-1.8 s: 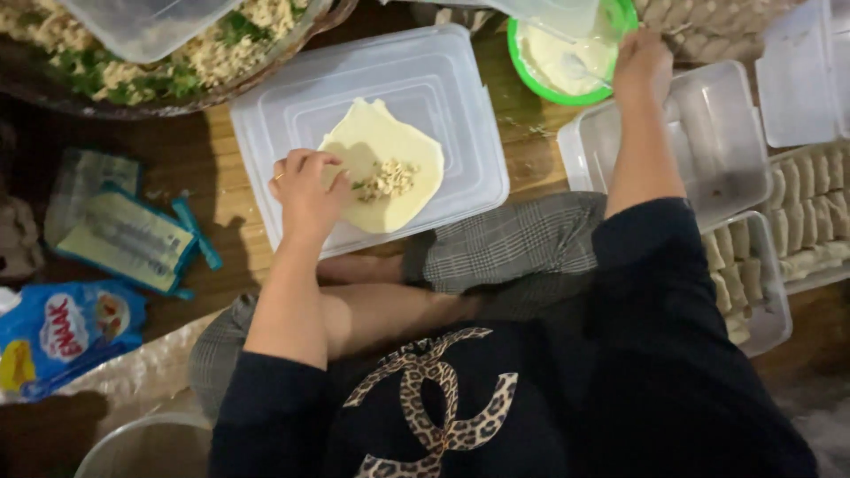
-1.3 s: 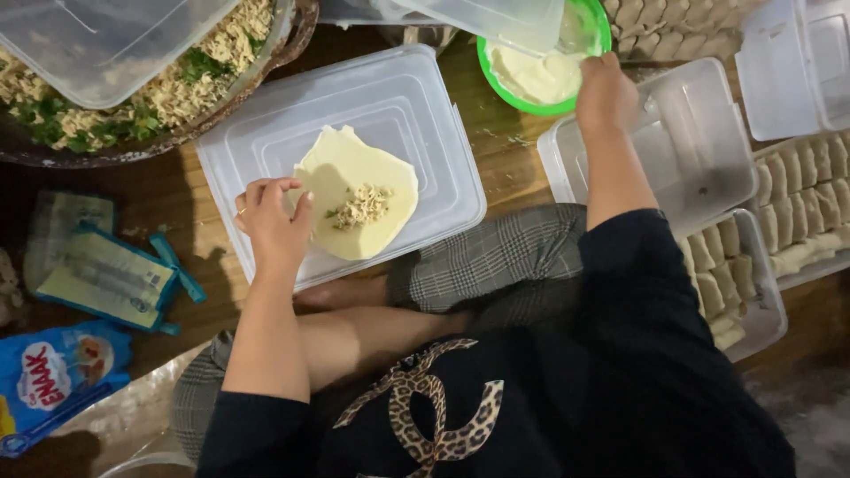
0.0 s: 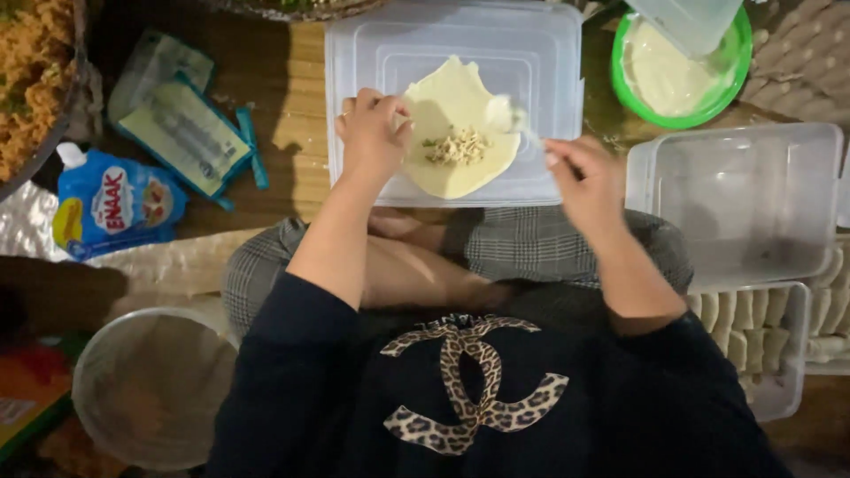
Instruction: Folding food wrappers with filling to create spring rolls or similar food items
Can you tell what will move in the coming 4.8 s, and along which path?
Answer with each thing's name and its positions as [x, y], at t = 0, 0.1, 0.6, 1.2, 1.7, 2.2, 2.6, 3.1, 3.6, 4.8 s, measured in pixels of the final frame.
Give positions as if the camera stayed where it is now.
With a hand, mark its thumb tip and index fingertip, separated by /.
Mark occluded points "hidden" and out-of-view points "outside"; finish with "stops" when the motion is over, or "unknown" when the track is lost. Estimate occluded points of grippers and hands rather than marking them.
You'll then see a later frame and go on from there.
metal spoon: [518, 126] [484, 149] [662, 99] [666, 104] [666, 104] [666, 104] [666, 104] [666, 104] [672, 92] [658, 74]
green bowl of white sauce: [681, 64] [681, 64] [681, 64] [681, 64] [681, 64] [681, 64] [681, 64] [681, 64] [681, 64] [685, 46]
left hand: [408, 127]/[402, 121] [405, 126]/[405, 124] [409, 131]/[409, 131] [463, 152]/[461, 150] [423, 144]/[415, 132] [428, 181]/[423, 170] [431, 190]/[424, 176] [433, 193]/[424, 179] [418, 182]/[413, 178] [420, 182]/[416, 174]
right hand: [552, 155]/[544, 142] [536, 168]/[519, 154] [684, 120]/[690, 124] [496, 151]/[495, 146] [495, 69]/[495, 57] unknown

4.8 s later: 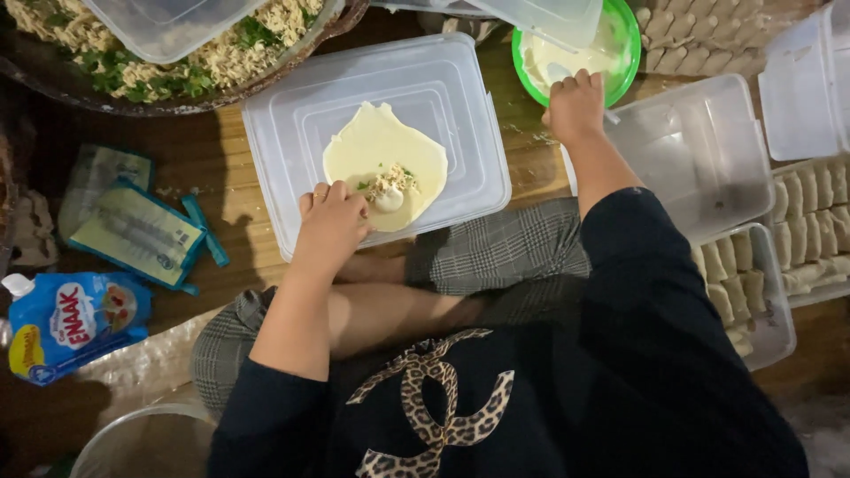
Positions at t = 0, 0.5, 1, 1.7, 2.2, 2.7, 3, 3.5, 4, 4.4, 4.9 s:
metal spoon: [560, 74] [529, 104] [536, 106] [528, 111] [510, 120] [483, 134] [545, 116] [540, 125] stops
green bowl of white sauce: [576, 45] [537, 74] [539, 84] stops
left hand: [367, 227]/[361, 220] [374, 228]/[364, 218] [374, 229]/[364, 220] [373, 229]/[362, 220] [364, 224]/[359, 217] [373, 248]/[369, 237] [380, 235]/[373, 229] [377, 214]/[372, 216] [365, 192]/[356, 190] [369, 188]/[367, 188] [379, 197]/[374, 195]
right hand: [552, 111]/[564, 106] [531, 130]/[539, 118] [562, 120]/[566, 120] [564, 115]/[557, 133] [537, 136]/[536, 131] [516, 151]/[510, 145] [567, 130]/[567, 126] [415, 227]/[419, 216] [403, 191]/[400, 189] [401, 202]/[391, 185] [400, 202]/[392, 190]

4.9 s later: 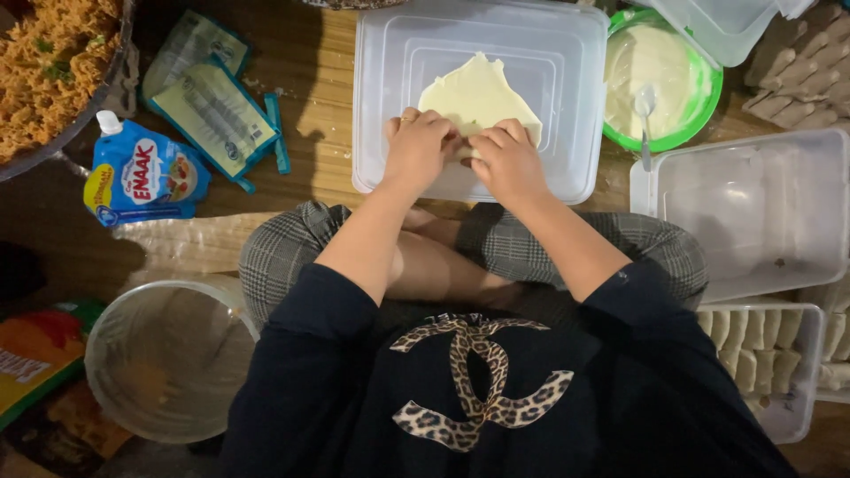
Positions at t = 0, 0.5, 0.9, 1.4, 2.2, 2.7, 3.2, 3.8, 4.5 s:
filled dough wrapper (spring roll): [475, 109] [474, 109] [474, 110] [474, 107] [474, 109] [478, 108] [493, 117] [496, 111] [487, 113]
left hand: [455, 144]/[450, 142] [456, 142]/[449, 138] [453, 143]/[447, 141] [459, 148]/[458, 138] [421, 163]/[421, 162] [425, 166]/[421, 157] [458, 160]/[463, 153] [498, 183]/[495, 151] [467, 93]/[454, 101]
right hand: [475, 156]/[472, 142] [474, 160]/[473, 143] [477, 164]/[472, 122] [477, 162]/[468, 121] [459, 165]/[455, 153] [463, 156]/[455, 144] [531, 173]/[533, 161] [524, 152]/[526, 159] [506, 153]/[502, 146]

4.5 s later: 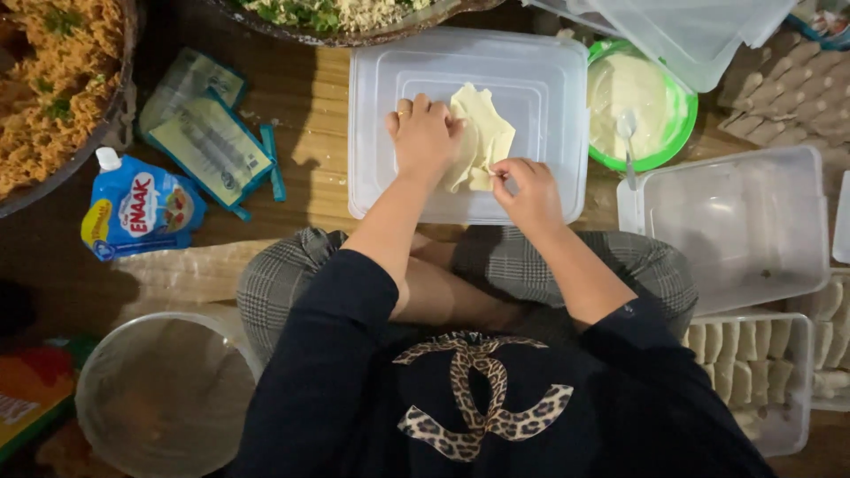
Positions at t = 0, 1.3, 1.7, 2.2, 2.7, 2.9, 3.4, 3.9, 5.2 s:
filled dough wrapper (spring roll): [478, 139] [469, 138] [470, 130] [471, 139] [471, 138] [472, 133] [472, 120] [474, 108] [479, 96]
left hand: [458, 120]/[446, 128] [443, 122]/[434, 117] [480, 174]/[473, 168] [466, 198]/[458, 166] [455, 182]/[452, 165] [456, 166]/[452, 152] [451, 144]/[448, 126] [452, 135]/[457, 110] [450, 119]/[466, 80]
right hand: [498, 176]/[494, 170] [496, 130]/[495, 115] [490, 124]/[495, 116] [474, 193]/[478, 164] [478, 187]/[480, 159] [482, 170]/[488, 156] [492, 144]/[491, 130] [489, 134]/[479, 109] [495, 95]/[495, 68]

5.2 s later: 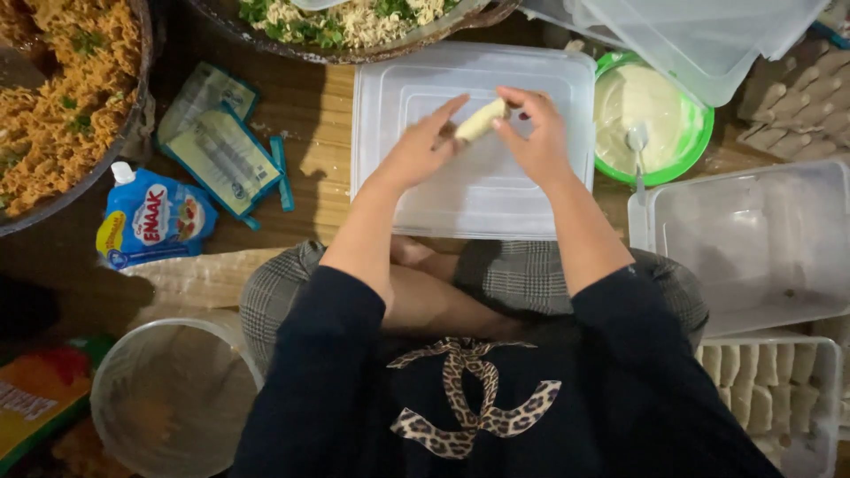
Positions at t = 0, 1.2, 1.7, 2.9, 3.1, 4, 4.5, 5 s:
filled dough wrapper (spring roll): [481, 121] [470, 131] [565, 166] [657, 204] [639, 206] hidden hidden hidden
left hand: [452, 143]/[469, 104] [410, 113]/[490, 114] [492, 172]/[551, 197] [391, 155]/[388, 156] [383, 152]/[382, 152] [366, 78]/[359, 68] [377, 80]/[369, 66] [379, 81]/[373, 69]
right hand: [496, 121]/[496, 94] [475, 206]/[494, 125] [599, 169]/[570, 141] [649, 213]/[655, 206] [642, 206]/[647, 201] unknown

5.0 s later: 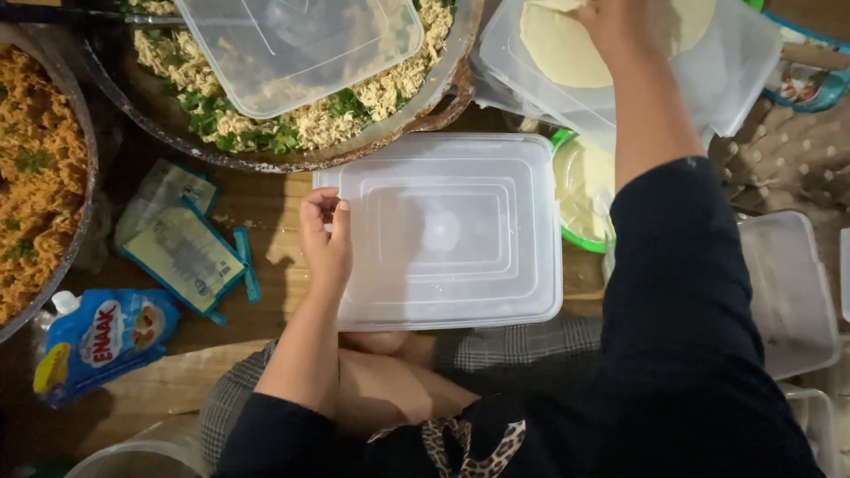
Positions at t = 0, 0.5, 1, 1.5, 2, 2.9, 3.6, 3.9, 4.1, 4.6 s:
thin round dough wrapper: [591, 29] [599, 79] [559, 188] [468, 309] [392, 328] [379, 316] [415, 334] [434, 330] [448, 261] [439, 269]
thin round dough wrapper: hidden hidden [499, 209] [497, 232] [529, 166] [627, 66] [624, 266] stops
translucent plastic lid: [631, 56] [631, 88] [538, 240] [503, 296] [526, 214] [618, 107] [608, 258] stops
left hand: [341, 206]/[334, 195] [346, 215]/[343, 206] [443, 264]/[431, 248] [435, 290]/[441, 289] [380, 306]/[382, 305] [376, 287]/[363, 324] [385, 346]/[389, 344] [407, 322]/[400, 314] [416, 289]/[400, 282] [407, 329]/[403, 326]
right hand: [577, 9]/outside [603, 76]/[610, 75] [577, 159]/[606, 166] [487, 293]/[487, 269] [632, 258]/[630, 258] [668, 175]/[681, 187] [442, 350]/[444, 335] [470, 309]/[471, 295] [477, 267]/[481, 263] [459, 331]/[460, 328]

